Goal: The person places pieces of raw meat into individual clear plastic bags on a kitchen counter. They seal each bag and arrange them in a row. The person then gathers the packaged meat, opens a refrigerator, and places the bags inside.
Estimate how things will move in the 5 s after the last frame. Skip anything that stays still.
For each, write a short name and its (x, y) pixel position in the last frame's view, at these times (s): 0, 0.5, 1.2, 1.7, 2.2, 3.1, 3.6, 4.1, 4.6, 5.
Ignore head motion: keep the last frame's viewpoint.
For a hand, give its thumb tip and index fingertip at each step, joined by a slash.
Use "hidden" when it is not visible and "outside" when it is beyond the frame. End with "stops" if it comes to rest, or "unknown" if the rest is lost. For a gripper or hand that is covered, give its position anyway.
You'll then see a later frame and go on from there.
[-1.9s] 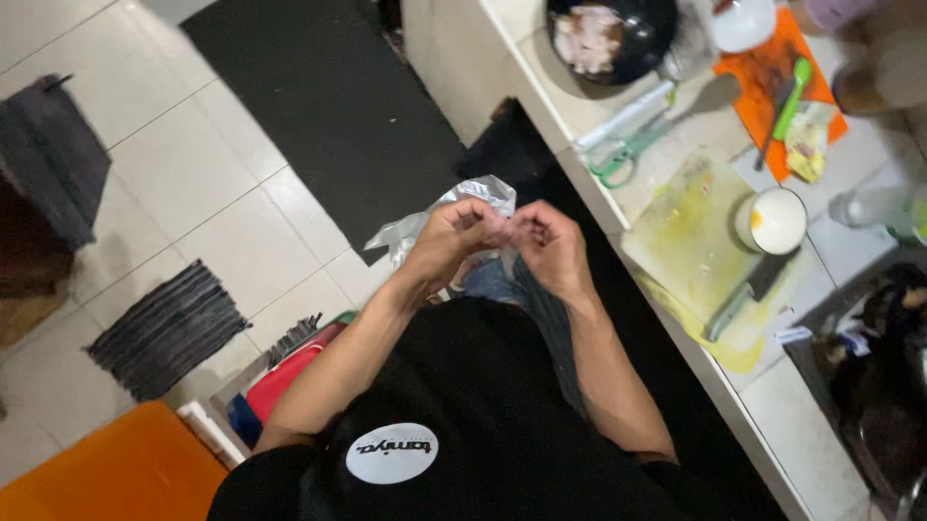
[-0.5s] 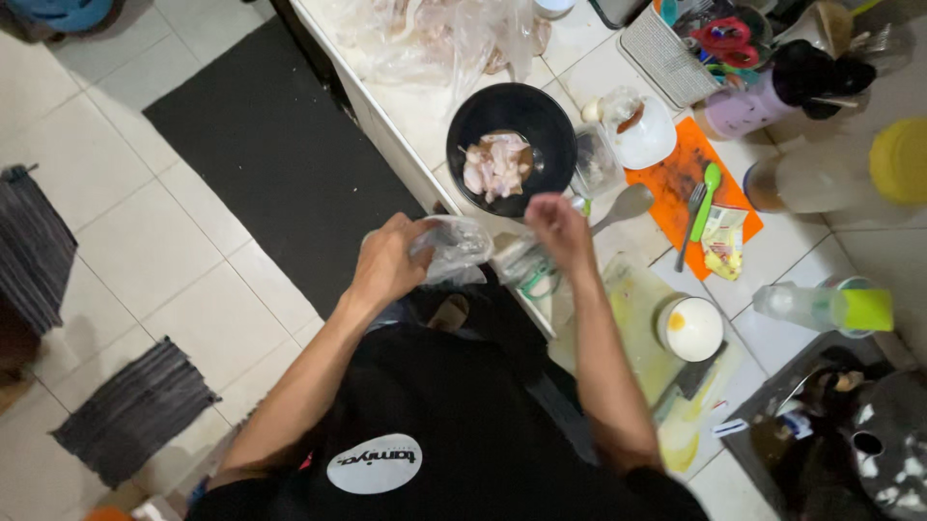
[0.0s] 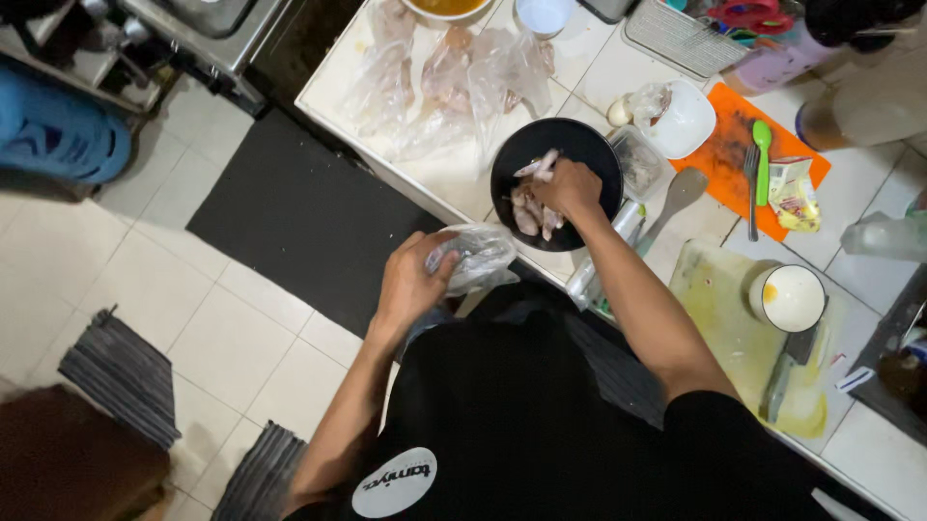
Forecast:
clear plastic bag: (475, 256) (467, 223) (500, 199) (502, 197) (472, 166) (431, 193) (457, 207) (461, 194) (456, 187) (488, 182)
raw chicken piece: (540, 166) (513, 179) (554, 163) (504, 190) hidden hidden hidden hidden hidden hidden
raw chicken piece: hidden hidden hidden hidden (526, 203) (526, 203) (526, 203) (551, 157) (607, 137) (616, 154)
left hand: (455, 254)/(453, 232) (442, 221)/(443, 200) (477, 202)/(484, 167) (505, 207)/(524, 184) (451, 171)/(450, 128) (431, 199)/(431, 163) (435, 204)/(440, 167) (443, 203)/(447, 166) (448, 199)/(452, 165) (464, 198)/(467, 166)
right hand: (530, 185)/(555, 175) (511, 185)/(533, 172) (564, 158)/(564, 149) (499, 193)/(497, 191) (552, 124)/(550, 113) (553, 151)/(556, 126) (552, 160)/(545, 144) (537, 180)/(532, 185) (607, 108)/(590, 110) (592, 125)/(581, 116)

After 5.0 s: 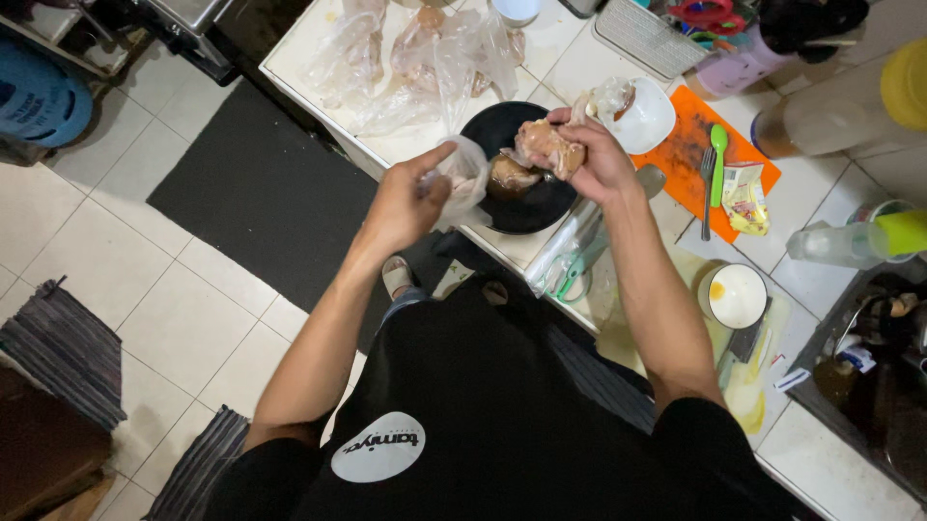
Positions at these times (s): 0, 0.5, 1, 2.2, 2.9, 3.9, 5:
clear plastic bag: (458, 181) (512, 174) (489, 144) (471, 158) (423, 157) stops
clear plastic bag: (362, 14) (362, 14) (362, 14) (362, 14) (362, 14) (362, 14) (344, 38)
raw chicken piece: (547, 148) (574, 155) hidden hidden hidden hidden hidden
raw chicken piece: (511, 174) hidden hidden (529, 189) (551, 156) (563, 189) (417, 75)
left hand: (436, 197)/(440, 165) (522, 173)/(532, 129) (462, 136)/(476, 111) (481, 142)/(496, 144) (343, 105)/(329, 74) (363, 52)/(369, 67) (405, 65)/(417, 51)
right hand: (565, 129)/(555, 119) (536, 163)/(527, 156) (505, 146)/(494, 138) (536, 206)/(539, 174) (564, 155)/(551, 146) (556, 190)/(564, 180) (419, 88)/(414, 75)

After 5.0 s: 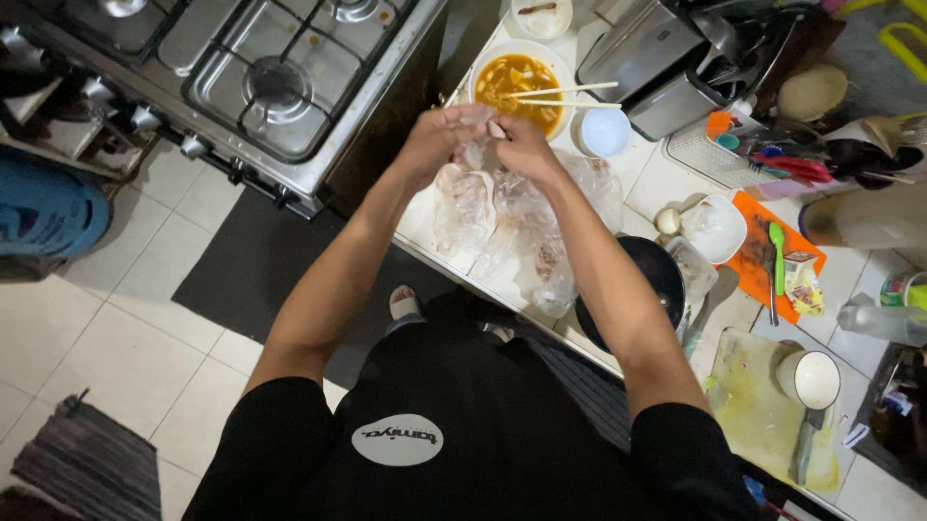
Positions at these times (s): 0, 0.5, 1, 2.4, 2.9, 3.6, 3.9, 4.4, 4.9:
black bowl: (642, 287) (642, 287) (642, 287) (626, 248) (818, 250) (921, 303) (879, 285) (805, 274) outside
clear plastic bag: (469, 133) (329, 33) stops
clear plastic bag: (463, 207) (463, 207) (449, 177) (351, 85) stops
left hand: (486, 129)/(493, 112) (450, 193)/(447, 192) (434, 158)/(435, 159) (504, 230)/(511, 223) (538, 242)/(545, 237) (580, 310)/(584, 300) (583, 301)/(584, 291) (536, 338)/(536, 322) (436, 368)/(436, 354)
right hand: (490, 145)/(482, 131) (500, 204)/(494, 195) (459, 170)/(457, 167) (644, 279)/(644, 284) (737, 292)/(728, 288) (839, 338)/(837, 338) (799, 307)/(789, 304) (792, 277)/(818, 292) (484, 257)/(507, 203)

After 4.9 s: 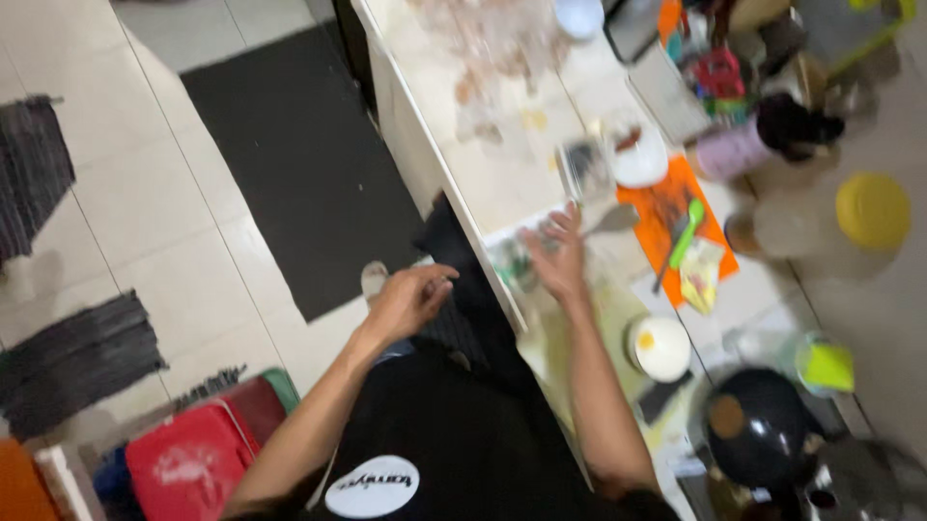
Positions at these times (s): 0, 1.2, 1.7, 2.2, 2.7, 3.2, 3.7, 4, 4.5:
clear plastic bag: (475, 95) (521, 193) (508, 173) (521, 203) (536, 212) (551, 217) (554, 209) (558, 212) (532, 229)
left hand: (447, 287)/(453, 278) (509, 154)/(549, 162) (529, 204)/(520, 165) (517, 222)/(520, 213) (531, 218)/(542, 205) (531, 242)/(535, 221) (518, 218)/(526, 200) (525, 226)/(533, 211) (521, 217)/(546, 197)
right hand: (529, 238)/(573, 209) (558, 200)/(575, 175) (528, 207)/(526, 193) (549, 209)/(551, 174) (544, 224)/(541, 195) (538, 224)/(544, 200) (573, 222)/(565, 198) (560, 219)/(566, 192) (534, 227)/(541, 183)

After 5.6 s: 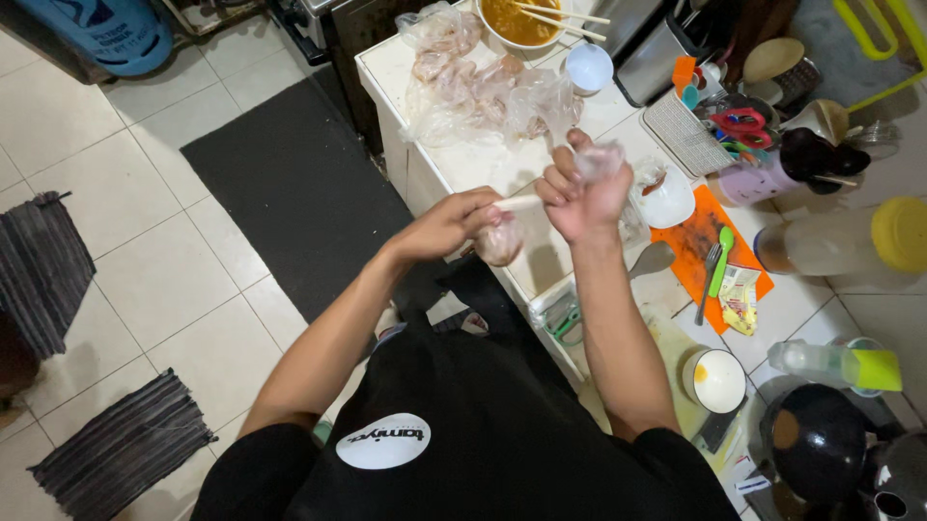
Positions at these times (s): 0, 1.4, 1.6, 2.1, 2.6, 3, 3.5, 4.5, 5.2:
clear plastic bag: (501, 234) (488, 271) (534, 282) (564, 288) (612, 263) (620, 247) (653, 235) stops
clear plastic bag: (542, 101) (542, 101) (542, 101) (542, 101) (542, 101) (542, 101) (739, 38) (710, 186) (684, 237)
left hand: (500, 214)/(508, 219) (483, 270)/(487, 272) (515, 285)/(526, 284) (530, 300)/(545, 306) (574, 265)/(592, 268) (589, 249)/(610, 233) (613, 172)/(609, 114) (626, 233)/(635, 234) (653, 226)/(661, 222)
right hand: (595, 142)/(575, 137) (506, 270)/(499, 290) (544, 281)/(544, 290) (558, 285)/(548, 277) (582, 261)/(575, 247) (616, 205)/(639, 188) (676, 128)/(665, 125) (646, 281)/(657, 245) (621, 248)/(600, 251)

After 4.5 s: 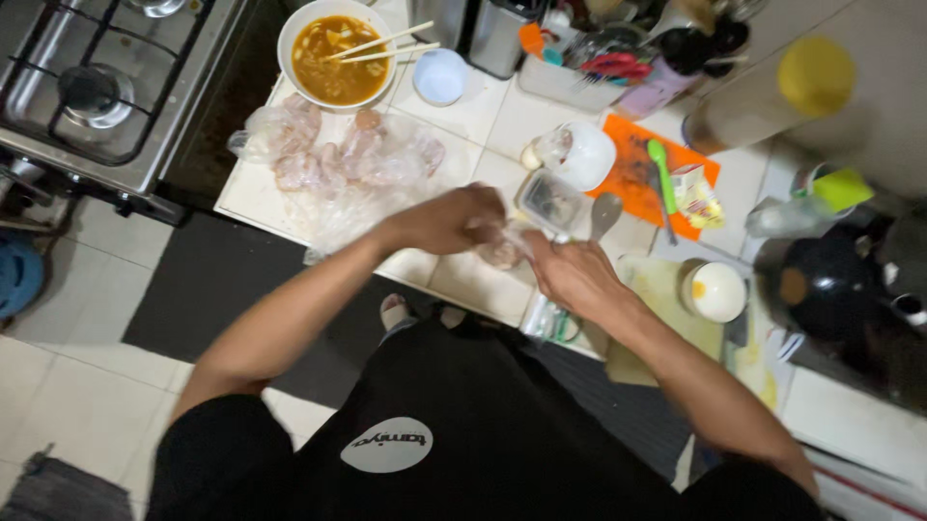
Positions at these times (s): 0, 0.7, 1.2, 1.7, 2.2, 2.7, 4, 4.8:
clear plastic bag: (510, 232) (493, 263) (461, 246) (475, 260) (488, 249) (486, 248) (442, 206) hidden
clear plastic bag: (391, 151) (391, 151) (391, 151) (391, 151) (391, 151) (391, 151) (391, 151) (471, 192)
left hand: (491, 243)/(499, 238) (510, 221)/(515, 212) (453, 251)/(462, 243) (455, 274)/(478, 257) (460, 290)/(492, 281) (467, 282)/(490, 276) (464, 243)/(469, 217) (479, 171)/(485, 169)
right hand: (537, 269)/(528, 226) (498, 250)/(482, 267) (459, 281)/(455, 276) (475, 228)/(477, 234) (487, 255)/(483, 241) (483, 259)/(470, 254) (457, 219)/(455, 186) (464, 86)/(455, 78)

